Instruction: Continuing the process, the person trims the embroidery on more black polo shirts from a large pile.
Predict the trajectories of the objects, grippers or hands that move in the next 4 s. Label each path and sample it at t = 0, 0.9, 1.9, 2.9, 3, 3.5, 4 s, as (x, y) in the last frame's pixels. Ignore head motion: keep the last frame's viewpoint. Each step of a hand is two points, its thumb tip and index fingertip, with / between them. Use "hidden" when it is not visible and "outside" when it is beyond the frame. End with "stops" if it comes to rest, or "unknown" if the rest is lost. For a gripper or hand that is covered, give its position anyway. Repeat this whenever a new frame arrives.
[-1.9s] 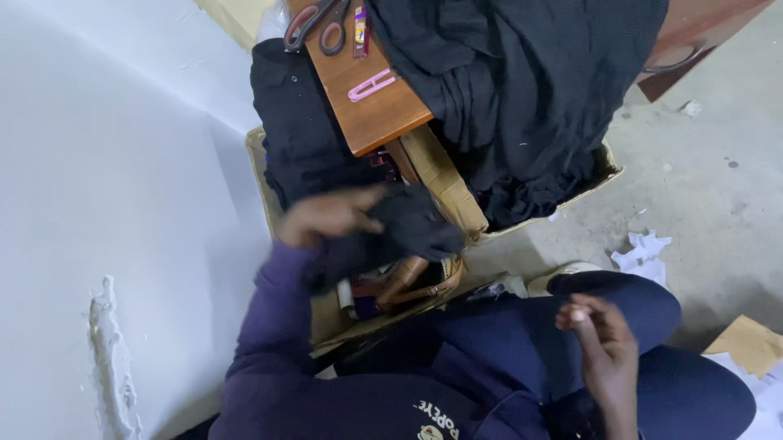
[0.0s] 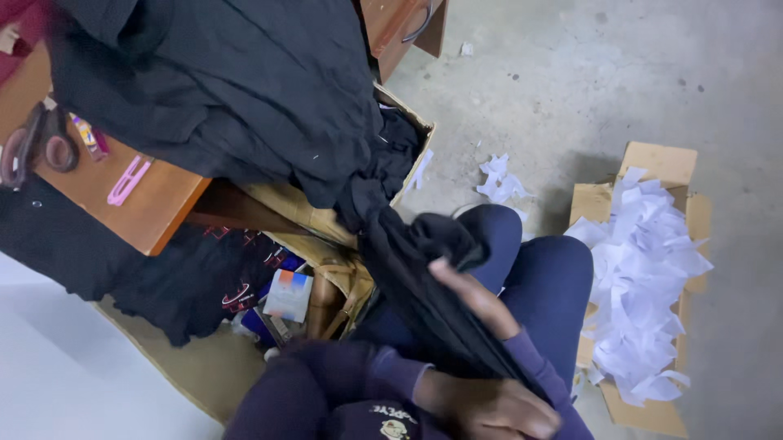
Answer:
black polo shirt with red and white lettering: (422, 281) (512, 289) (513, 275) (525, 279) (519, 276) (522, 284) (521, 286)
left hand: outside (517, 289)/(529, 278) (461, 318)/(466, 329) (486, 273)/(491, 279) (483, 238)/(482, 252) (492, 236)/(503, 237) (491, 317)/(481, 319)
right hand: (437, 271)/(420, 284) (578, 328)/(614, 294) (515, 243)/(553, 215) (499, 260)/(523, 229) (495, 267)/(501, 254) (530, 280)/(531, 270) (498, 329)/(491, 316)

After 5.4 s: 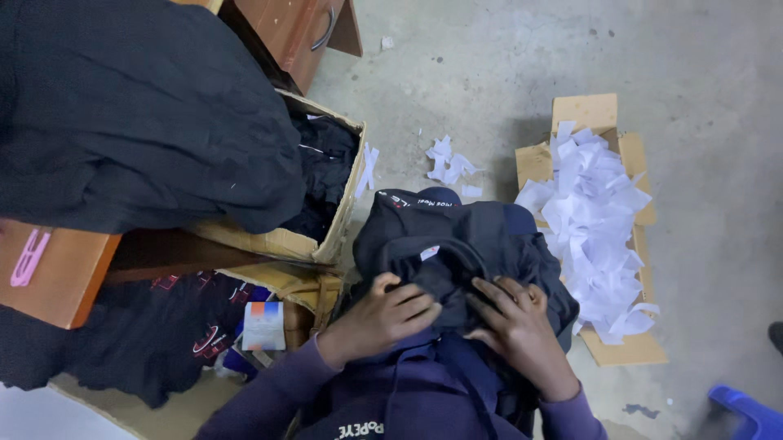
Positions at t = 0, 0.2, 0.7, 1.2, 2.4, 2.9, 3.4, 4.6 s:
black polo shirt with red and white lettering: (462, 269) (461, 270) (459, 269) (462, 262) (460, 270) (471, 259) (507, 57) (426, 222)
left hand: (419, 322)/(438, 318) (393, 317)/(417, 310) (467, 325)/(481, 295) (465, 317)/(465, 288) (368, 261)/(393, 238) (366, 216)/(369, 202) (273, 22)/outside (470, 396)/(484, 372)
right hand: (468, 340)/(469, 301) (495, 327)/(485, 311) (481, 273)/(481, 269) (500, 257)/(493, 244) (503, 312)/(493, 309) (551, 211)/(536, 197) unknown

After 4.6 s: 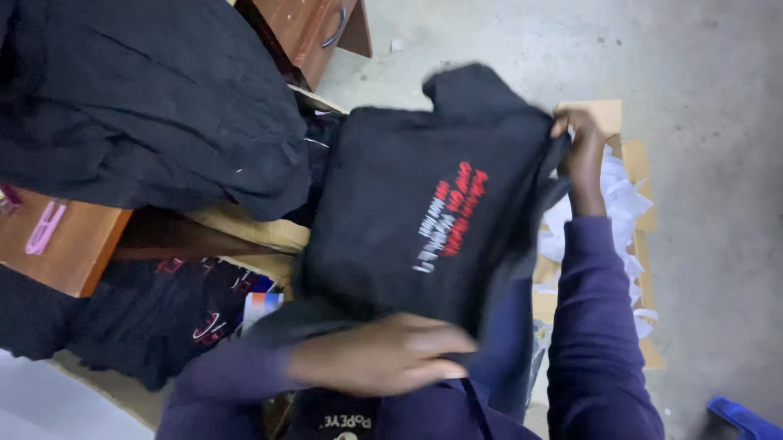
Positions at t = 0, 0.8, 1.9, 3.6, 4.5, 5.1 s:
black polo shirt with red and white lettering: (422, 214) (461, 267) (423, 270) (445, 245) (462, 223) (447, 277)
left hand: (456, 379)/(471, 358) (400, 357)/(403, 350) (253, 302)/(274, 283) (228, 269)/(238, 274) (251, 202)/(267, 184) (311, 262)/(308, 253)
right hand: (565, 141)/(554, 127) (420, 372)/(417, 344) (493, 410)/(480, 400) (553, 288)/(524, 272) (642, 250)/(643, 272) (554, 376)/(555, 376)

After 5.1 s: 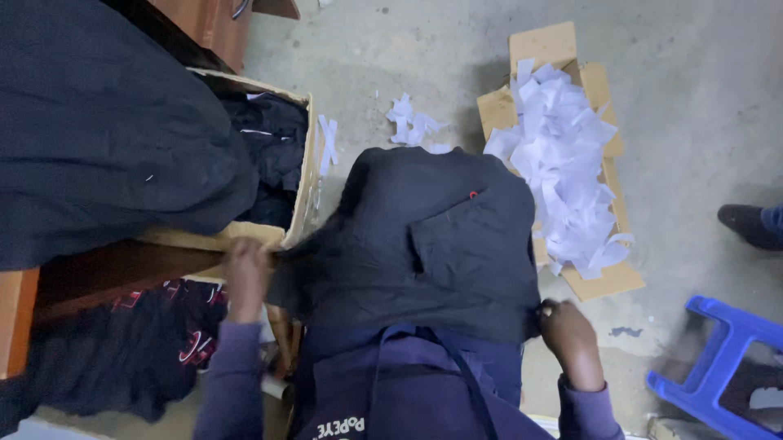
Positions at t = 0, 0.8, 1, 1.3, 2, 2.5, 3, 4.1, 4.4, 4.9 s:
black polo shirt with red and white lettering: (422, 244) (435, 232) (432, 233) (436, 232) (429, 239) (433, 242) (419, 242) (413, 262) (425, 259) (429, 262)
left hand: (276, 259)/(270, 250) (436, 306)/(456, 306) (419, 268)/(436, 272) (413, 196)/(419, 166) (476, 262)/(492, 233) (430, 161)/(430, 155) (380, 159)/(381, 162) (296, 258)/(298, 264) (436, 209)/(450, 201) (443, 247)/(444, 231)
right hand: (543, 319)/(544, 318) (509, 279)/(509, 273) (538, 262)/(549, 262) (507, 155)/(509, 155) (447, 157)/(457, 159) (455, 161)/(458, 162) (452, 142)/(456, 151) (509, 254)/(507, 258) (511, 260)/(510, 253) (519, 241)/(512, 231)

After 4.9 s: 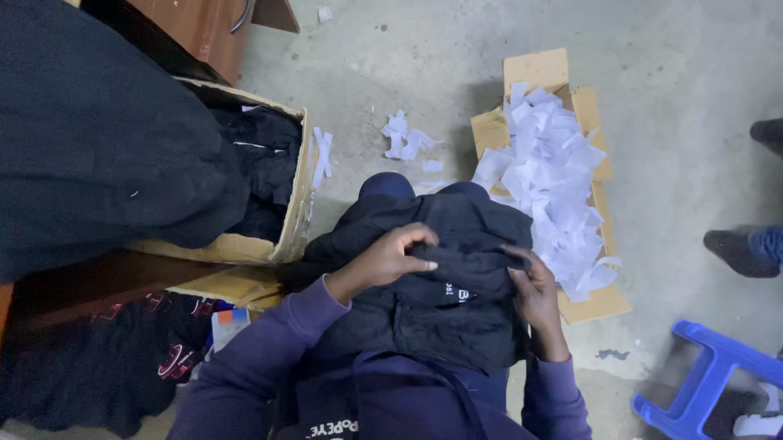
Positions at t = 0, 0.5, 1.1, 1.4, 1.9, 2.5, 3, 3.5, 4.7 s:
black polo shirt with red and white lettering: (422, 287) (420, 296) (400, 286) (387, 292) (389, 263) (374, 256) (391, 267) (409, 275) (406, 278)
left hand: (437, 273)/(437, 256) (431, 243)/(423, 224) (298, 341)/(299, 343) (313, 346)/(317, 327) (294, 286)/(297, 255) (276, 264)/(276, 228) (287, 261)/(287, 220) (384, 295)/(390, 256) (271, 267)/(273, 215)
right hand: (512, 269)/(506, 258) (513, 237)/(517, 236) (459, 236)/(473, 201) (410, 236)/(414, 197) (335, 280)/(346, 243) (334, 268)/(344, 236) (338, 252)/(330, 217) (400, 271)/(391, 249) (335, 292)/(360, 247)

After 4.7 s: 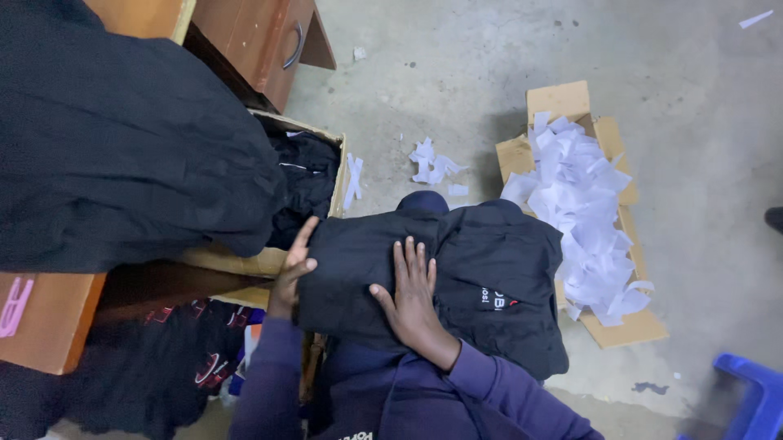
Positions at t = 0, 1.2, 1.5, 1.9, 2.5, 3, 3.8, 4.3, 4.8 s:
black polo shirt with red and white lettering: (440, 281) (491, 265) (493, 246) (260, 294) (219, 404) outside outside outside outside
left hand: (316, 266)/(317, 220) (549, 362)/(573, 304) (508, 306)/(529, 256) (243, 342)/(245, 319) (201, 418)/(211, 395) outside outside outside (67, 334)/(18, 329)
right hand: (373, 292)/(397, 251) (573, 330)/(554, 312) (544, 288)/(558, 258) (403, 282)/(402, 263) (424, 252)/(423, 247) (431, 244)/(430, 240) (428, 242)/(426, 240) (437, 242)/(435, 240) (426, 252)/(423, 249)

